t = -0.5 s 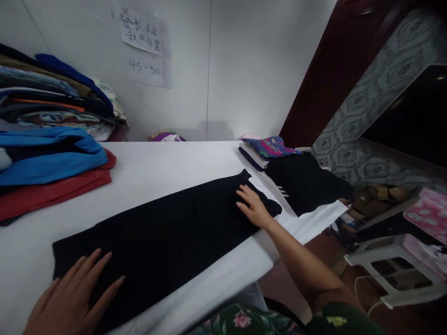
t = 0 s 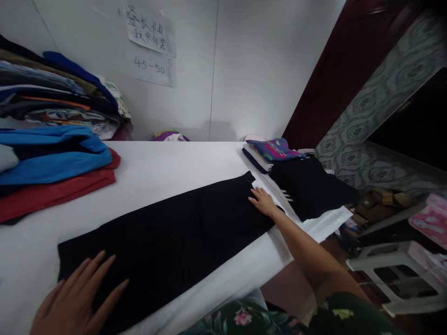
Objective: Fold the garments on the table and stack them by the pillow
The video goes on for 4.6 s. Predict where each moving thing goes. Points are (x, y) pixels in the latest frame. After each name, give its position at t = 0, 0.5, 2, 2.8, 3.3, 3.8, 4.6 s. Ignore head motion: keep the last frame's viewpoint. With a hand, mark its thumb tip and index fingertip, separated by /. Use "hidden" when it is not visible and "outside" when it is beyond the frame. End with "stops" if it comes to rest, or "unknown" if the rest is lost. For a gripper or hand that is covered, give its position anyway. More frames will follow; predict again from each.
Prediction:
black and white garment: (182, 237) (182, 237) (182, 237) (182, 237) (182, 237) (182, 237) (198, 236)
right hand: (249, 198)/(250, 190) (232, 187)/(228, 183) (238, 184)/(234, 179) (240, 207)/(237, 195) (252, 200)/(253, 190) (215, 221)/(209, 204) (204, 232)/(199, 216)

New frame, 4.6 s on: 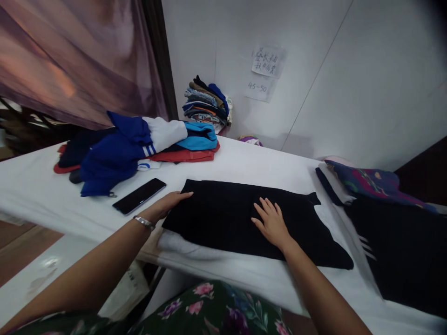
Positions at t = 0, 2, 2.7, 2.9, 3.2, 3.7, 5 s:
black and white garment: (248, 218) (307, 231) (298, 223) (297, 225) (297, 225) (297, 225) (295, 221)
right hand: (253, 218)/(254, 204) (352, 217)/(322, 210) (345, 218)/(330, 215) (338, 215)/(340, 204) (304, 214)/(310, 200) (299, 210)/(308, 200) (336, 235)/(338, 227)

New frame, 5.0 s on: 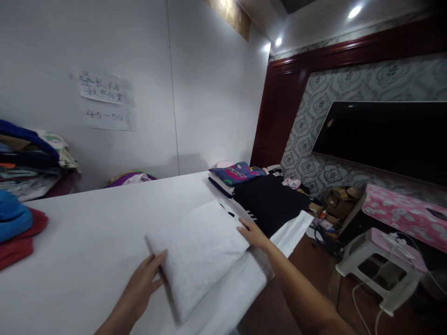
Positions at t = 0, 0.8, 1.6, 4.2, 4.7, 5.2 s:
black and white garment: (199, 249) (196, 251) (189, 260) (236, 168) (235, 173) (235, 173)
right hand: (237, 227)/(237, 219) (251, 266)/(250, 258) (213, 255)/(209, 249) (242, 173)/(247, 169) (226, 162)/(230, 157) (226, 178)/(224, 168)

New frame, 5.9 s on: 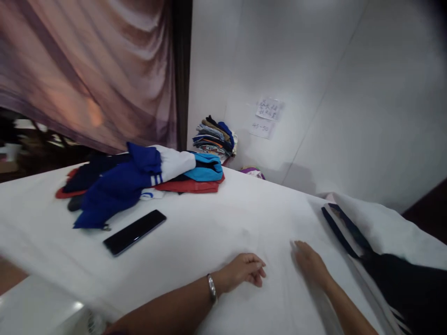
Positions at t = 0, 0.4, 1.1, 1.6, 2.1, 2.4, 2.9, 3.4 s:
blue and white striped jacket: (133, 180) (133, 180) (152, 172) (171, 164) (254, 257) (257, 258) (259, 262) (253, 253)
left hand: (264, 264)/(263, 268) (234, 225)/(235, 227) unknown
right hand: (297, 252)/(293, 242) (261, 265)/(255, 251) (262, 265)/(258, 250) (261, 263)/(258, 250) (303, 249)/(288, 244) (305, 250)/(293, 242) (305, 266)/(302, 251) (326, 254)/(326, 248)

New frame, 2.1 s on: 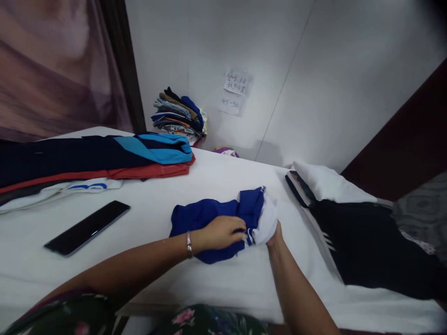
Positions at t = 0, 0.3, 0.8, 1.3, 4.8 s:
left hand: (243, 228)/(245, 226) (233, 201)/(231, 200) (248, 198)/(248, 199) unknown
right hand: (268, 209)/(256, 208) (269, 210)/(261, 206) (269, 221)/(267, 211) (285, 209)/(285, 205) (308, 211)/(303, 210)

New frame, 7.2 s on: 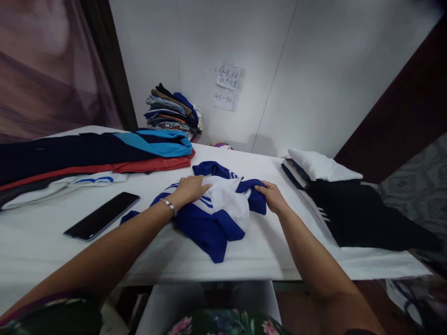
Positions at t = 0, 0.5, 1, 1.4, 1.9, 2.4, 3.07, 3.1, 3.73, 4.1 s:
blue and white striped jacket: (210, 209) (199, 211) (200, 212) (201, 204) (222, 195) (243, 186) (236, 197) (235, 197) (234, 196) (238, 196)
left hand: (210, 185)/(206, 181) (176, 192)/(173, 197) (193, 194)/(190, 197) (191, 169)/(187, 167) unknown
right hand: (254, 187)/(253, 185) (243, 188)/(241, 182) (238, 194)/(237, 192) (271, 164)/(271, 168) unknown

